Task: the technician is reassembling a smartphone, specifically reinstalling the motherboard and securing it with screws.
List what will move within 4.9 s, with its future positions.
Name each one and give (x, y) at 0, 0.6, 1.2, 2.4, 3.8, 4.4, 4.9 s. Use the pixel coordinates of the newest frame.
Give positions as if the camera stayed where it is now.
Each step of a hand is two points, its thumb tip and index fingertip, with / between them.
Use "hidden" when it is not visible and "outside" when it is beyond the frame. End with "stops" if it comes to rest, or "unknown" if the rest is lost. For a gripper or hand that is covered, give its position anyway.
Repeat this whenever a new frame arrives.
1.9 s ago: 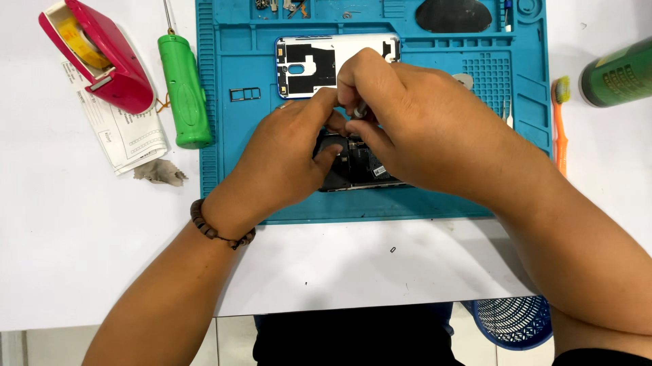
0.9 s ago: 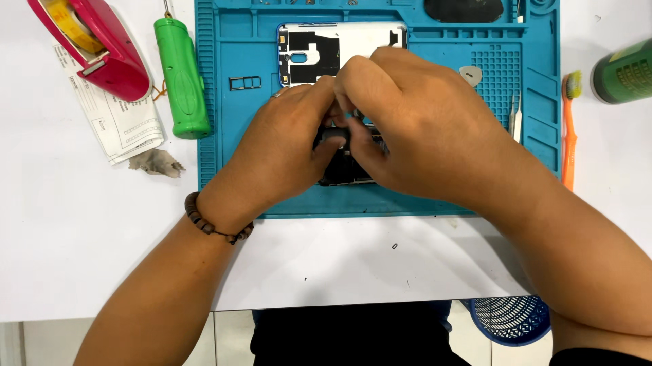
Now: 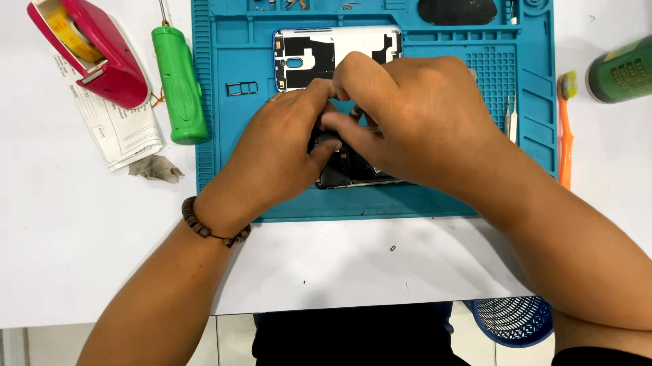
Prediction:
silver precision screwdriver: (357, 111) (487, 62) (481, 87) (449, 119) (444, 127) (402, 164) (392, 171)
left hand: (334, 145)/(341, 106) (330, 119)/(331, 85) (323, 26)/(327, 42) (351, 139)/(345, 94) (361, 148)/(361, 113) (339, 181)/(345, 137) (340, 182)/(344, 139)
right hand: (330, 105)/(357, 86) (413, 80)/(465, 31) (458, 83)/(501, 58) (442, 114)/(488, 96) (416, 132)/(472, 109) (382, 171)/(404, 136) (370, 176)/(391, 146)

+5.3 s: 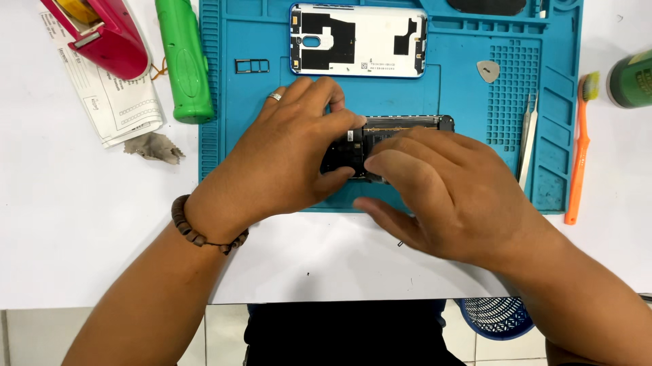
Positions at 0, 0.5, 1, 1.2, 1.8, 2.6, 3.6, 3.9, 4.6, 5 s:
silver precision screwdriver: hidden hidden hidden hidden hidden (493, 137) (483, 121) (475, 117) (473, 126) (470, 128)
tiny screw: hidden hidden hidden hidden hidden hidden (371, 128) (372, 122) (366, 114) (368, 114)
left hand: (352, 175)/(360, 129) (348, 176)/(360, 134) (349, 171)/(361, 139) (350, 174)/(361, 130) (350, 171)/(361, 136) (323, 49)/(330, 45) (364, 136)/(364, 77) (368, 126)/(363, 87) (354, 112)/(343, 90) (356, 113)/(347, 92)
right hand: (351, 210)/(380, 162) (372, 180)/(392, 182) (343, 201)/(379, 160) (363, 177)/(398, 186) (376, 182)/(388, 180) (471, 124)/(498, 129) (473, 119)/(533, 111) (467, 118)/(525, 114) (465, 129)/(527, 137) (461, 144)/(535, 139)

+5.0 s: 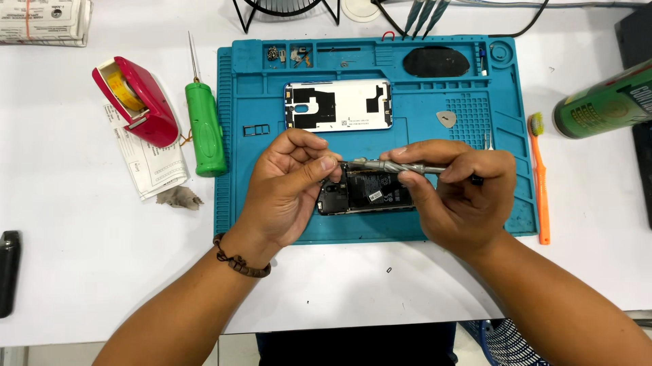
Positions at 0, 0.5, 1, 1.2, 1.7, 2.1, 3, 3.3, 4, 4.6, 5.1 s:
silver precision screwdriver: (410, 168) (401, 177) (344, 148) (321, 143) (316, 147) (317, 146) (317, 144) (314, 153) (375, 115) (446, 131) (446, 131)
left hand: (331, 162)/(323, 147) (328, 161)/(320, 146) (302, 175)/(323, 159) (293, 178)/(310, 158) (307, 178)/(309, 157) (311, 180)/(306, 165) (316, 185)/(300, 177) (315, 184)/(299, 180) (285, 136)/(285, 134) (330, 108)/(326, 113) (316, 121)/(313, 128)
right hand: (407, 180)/(454, 173) (401, 187)/(438, 198) (327, 162)/(344, 136) (311, 156)/(316, 135) (306, 159)/(314, 139) (316, 161)/(315, 147) (299, 158)/(315, 130) (295, 159)/(310, 133) (349, 141)/(361, 116) (435, 128)/(457, 118) (431, 130)/(457, 118)

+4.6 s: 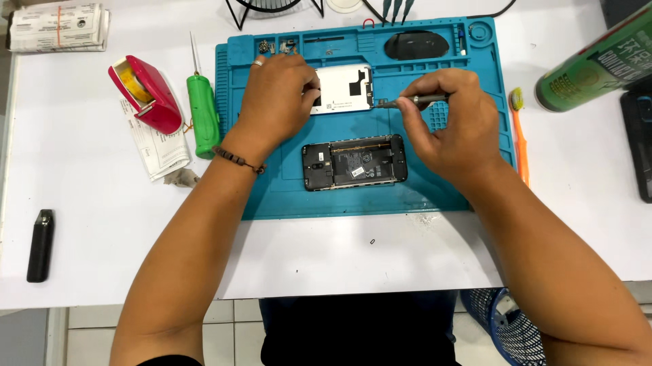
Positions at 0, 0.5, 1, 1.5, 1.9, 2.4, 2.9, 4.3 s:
silver precision screwdriver: (413, 101) (411, 100) (384, 112) (377, 119) (351, 127) (310, 131) hidden hidden
left hand: (317, 92)/(314, 97) (298, 100)/(295, 106) (309, 133)/(306, 97) (316, 137)/(307, 112) (314, 144)/(315, 120) (287, 152)/(305, 139) (290, 151)/(302, 145) (287, 136)/(293, 133)
right hand: (404, 99)/(421, 87) (399, 101)/(418, 86) (385, 115)/(412, 101) (375, 124)/(404, 107) (345, 131)/(366, 115) (304, 142)/(305, 125) (302, 145)/(305, 135) (303, 143)/(308, 141)

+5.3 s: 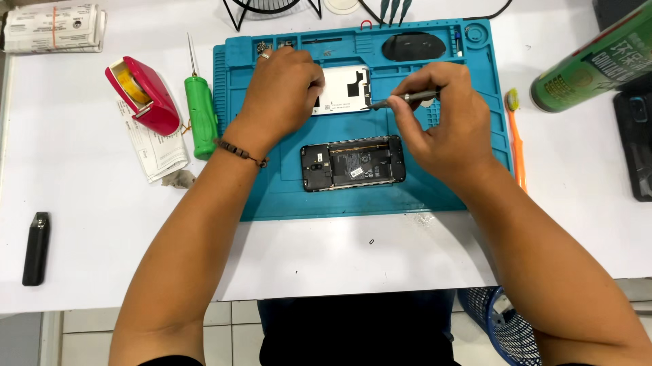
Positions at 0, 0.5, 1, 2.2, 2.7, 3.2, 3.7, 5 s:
silver precision screwdriver: (405, 99) (402, 107) (387, 115) (339, 139) (322, 149) hidden hidden hidden
left hand: (318, 84)/(316, 95) (313, 121)/(307, 121) (315, 140)/(310, 106) (298, 171)/(325, 122) (291, 172)/(322, 134) (314, 194)/(319, 136) (314, 190)/(322, 130) (314, 187)/(315, 118)
right hand: (393, 100)/(412, 83) (390, 104)/(417, 87) (382, 115)/(412, 95) (326, 150)/(329, 128) (319, 155)/(316, 141) (315, 157)/(308, 149) (307, 154)/(315, 163) (314, 151)/(313, 148)

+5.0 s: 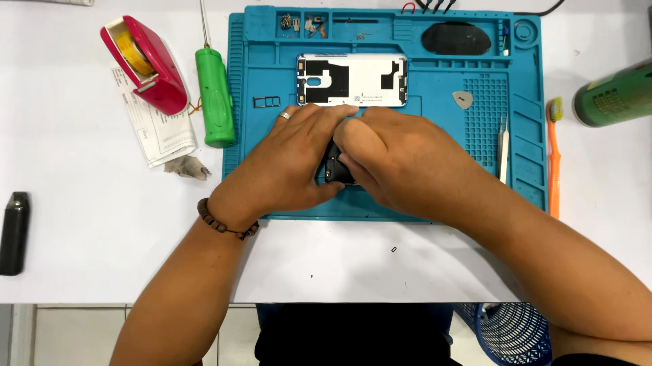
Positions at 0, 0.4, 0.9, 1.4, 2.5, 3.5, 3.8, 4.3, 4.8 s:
silver precision screwdriver: hidden (500, 92) (472, 102) (471, 102) (438, 123) (344, 142) (339, 147) (347, 147) (354, 140)
left hand: (341, 186)/(354, 111) (341, 132)/(344, 95) (356, 92)/(362, 88) (360, 96)/(360, 100) (354, 130)/(349, 100) (316, 161)/(334, 147) (312, 160)/(343, 139) (317, 100)/(316, 97) (318, 90)/(321, 102)
right hand: (354, 150)/(355, 148) (483, 83)/(536, 70) (459, 96)/(483, 88) (450, 104)/(479, 86) (437, 126)/(478, 114) (338, 153)/(340, 136) (326, 156)/(353, 142) (335, 162)/(339, 137) (333, 143)/(360, 131)

